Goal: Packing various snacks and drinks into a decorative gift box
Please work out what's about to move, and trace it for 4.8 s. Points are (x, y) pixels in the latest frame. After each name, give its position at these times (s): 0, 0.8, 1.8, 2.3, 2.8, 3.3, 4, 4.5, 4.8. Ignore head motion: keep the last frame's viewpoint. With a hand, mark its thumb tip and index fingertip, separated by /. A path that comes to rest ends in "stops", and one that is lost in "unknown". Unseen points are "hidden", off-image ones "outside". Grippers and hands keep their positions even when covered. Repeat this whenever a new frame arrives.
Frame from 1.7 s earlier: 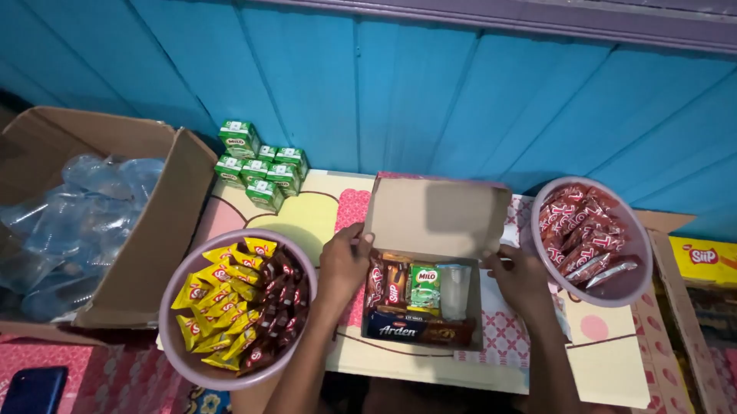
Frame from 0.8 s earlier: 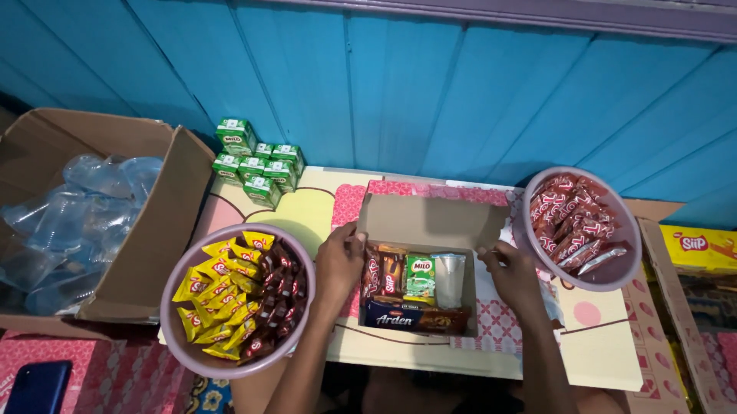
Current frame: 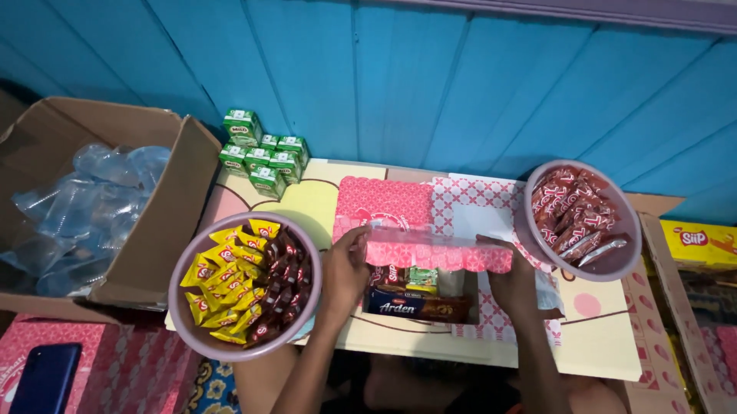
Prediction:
left hand: (361, 248)/(371, 230) (361, 311)/(362, 271) (377, 330)/(368, 294) (377, 330)/(368, 296) (374, 331)/(367, 298) (372, 331)/(367, 301) (388, 325)/(368, 291) (388, 326)/(369, 292) (384, 324)/(363, 291)
right hand: (481, 252)/(483, 241) (486, 307)/(494, 268) (483, 336)/(490, 301) (484, 336)/(491, 301) (481, 337)/(488, 302) (479, 341)/(488, 303) (483, 336)/(492, 301) (479, 332)/(487, 301) (504, 335)/(508, 314)

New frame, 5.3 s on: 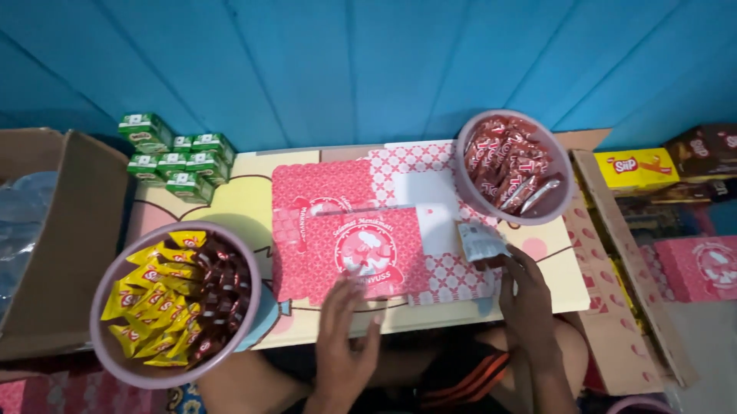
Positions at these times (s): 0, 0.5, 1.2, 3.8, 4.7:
opened silver and brown snack pouch: (483, 244) (473, 294) (440, 303) (483, 253) (471, 237)
left hand: (377, 321)/(364, 292) (429, 301)/(461, 289) (418, 309)/(439, 281) (467, 245)/(486, 232) (467, 235)/(432, 217)
right hand: (506, 277)/(500, 259) (506, 318)/(500, 287) (453, 333)/(460, 301) unknown

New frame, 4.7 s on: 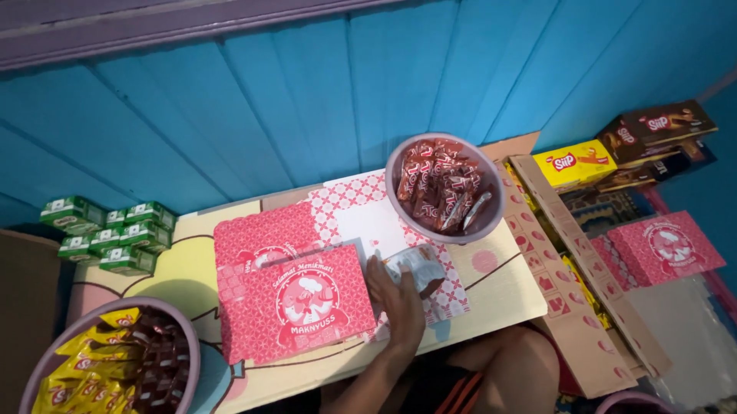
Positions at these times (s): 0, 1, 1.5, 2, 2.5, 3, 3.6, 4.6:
pink gift box filled with snacks: (307, 301) (307, 301) (307, 301) (307, 301) (307, 301) (309, 306) (310, 309) (345, 410)
left hand: (407, 271)/(376, 257) outside outside outside (251, 397)/(230, 367) (269, 344)/(249, 318) (269, 340)/(254, 319) outside/(287, 405)

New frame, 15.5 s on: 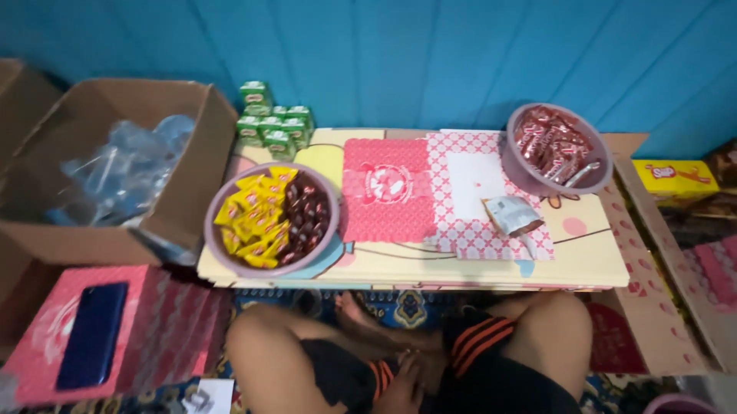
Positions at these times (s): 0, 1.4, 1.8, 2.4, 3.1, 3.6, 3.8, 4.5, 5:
blue smartphone: (93, 335) (93, 335) (93, 335) (85, 341) (58, 396) outside outside (81, 340) (63, 361)
pink Maknyuss gift box: (78, 328) (78, 328) (78, 328) (78, 328) (78, 328) (76, 348) (96, 355) (185, 358) (239, 360)

